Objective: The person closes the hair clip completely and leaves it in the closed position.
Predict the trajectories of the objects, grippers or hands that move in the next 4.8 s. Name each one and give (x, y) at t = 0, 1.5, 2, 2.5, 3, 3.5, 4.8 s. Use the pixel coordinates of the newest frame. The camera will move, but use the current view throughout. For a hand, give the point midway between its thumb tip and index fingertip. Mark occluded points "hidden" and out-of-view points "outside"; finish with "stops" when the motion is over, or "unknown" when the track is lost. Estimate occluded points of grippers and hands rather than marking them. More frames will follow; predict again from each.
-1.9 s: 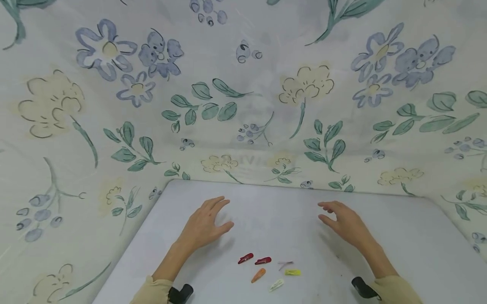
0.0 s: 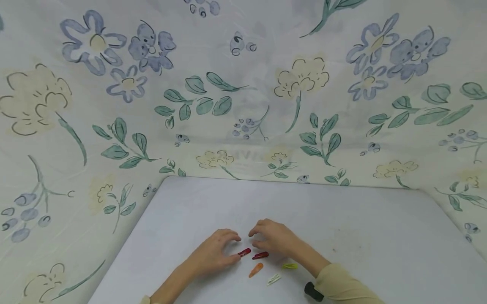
red snap hair clip: (243, 253) (244, 251) (244, 244) (255, 232) (269, 218) (277, 207) (279, 202)
left hand: (228, 246) (229, 250) (231, 243) (241, 229) (253, 217) (261, 205) (264, 201)
right hand: (240, 240) (235, 250) (238, 245) (248, 232) (260, 218) (268, 207) (271, 201)

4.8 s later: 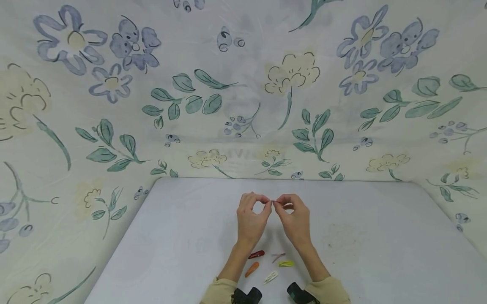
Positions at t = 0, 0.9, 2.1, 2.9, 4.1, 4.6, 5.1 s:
red snap hair clip: (272, 201) (267, 201) (259, 200) (255, 204) (253, 206) stops
left hand: (257, 200) (250, 201) (242, 198) (240, 201) (238, 207) stops
right hand: (264, 200) (260, 202) (250, 198) (246, 203) (244, 207) stops

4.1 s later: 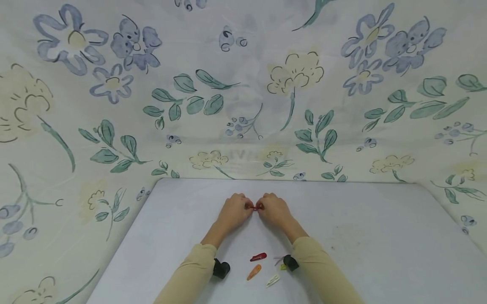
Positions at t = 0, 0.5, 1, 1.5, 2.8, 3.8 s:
left hand: (240, 208) (240, 208) (238, 208) (237, 215) (240, 249) (242, 254)
right hand: (246, 208) (246, 208) (250, 209) (249, 221) (250, 248) (248, 254)

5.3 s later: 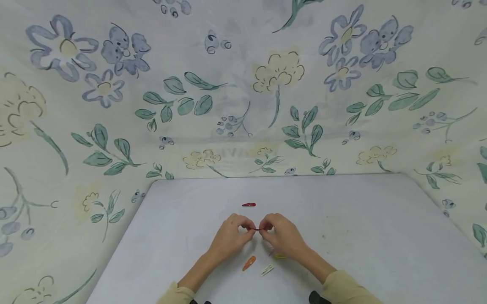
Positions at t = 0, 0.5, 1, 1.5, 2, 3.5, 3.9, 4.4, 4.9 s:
red snap hair clip: (257, 230) (262, 220) (265, 210) (267, 206) (269, 204) (269, 205) (269, 205) (269, 205) (268, 195)
left hand: (242, 229) (246, 219) (251, 209) (253, 206) (254, 205) (253, 207) (254, 205) (253, 204) (252, 196)
right hand: (249, 229) (252, 220) (256, 209) (259, 205) (260, 204) (259, 206) (259, 206) (258, 204) (258, 195)

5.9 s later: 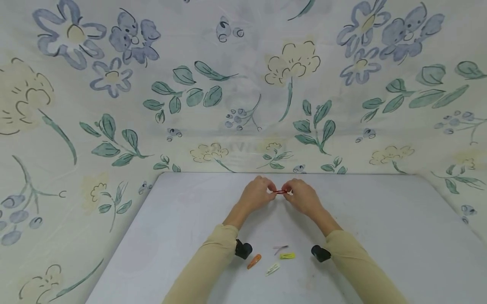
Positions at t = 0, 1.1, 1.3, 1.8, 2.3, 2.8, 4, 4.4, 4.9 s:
left hand: (263, 192) (263, 200) (263, 200) (263, 200) (263, 198) (255, 198) (233, 225) (233, 242) (235, 253)
right hand: (271, 193) (273, 200) (273, 200) (273, 200) (273, 200) (273, 200) (254, 229) (249, 240) (247, 246)

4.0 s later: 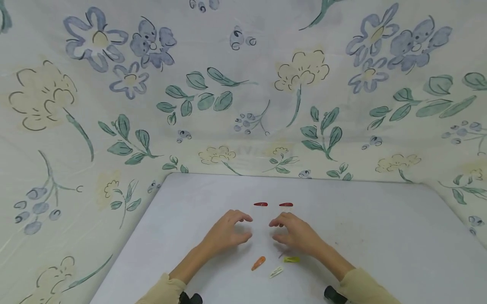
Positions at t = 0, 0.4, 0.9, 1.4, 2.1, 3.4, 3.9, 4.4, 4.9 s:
orange snap hair clip: (259, 263) (259, 263) (259, 263) (259, 263) (259, 262) (258, 260) (259, 251) (266, 241) (269, 230)
left hand: (239, 226) (239, 243) (240, 254) (244, 260) (245, 261) (241, 258) (243, 249) (249, 239) (253, 227)
right hand: (259, 231) (254, 242) (252, 247) (249, 255) (250, 259) (250, 257) (252, 251) (257, 241) (261, 229)

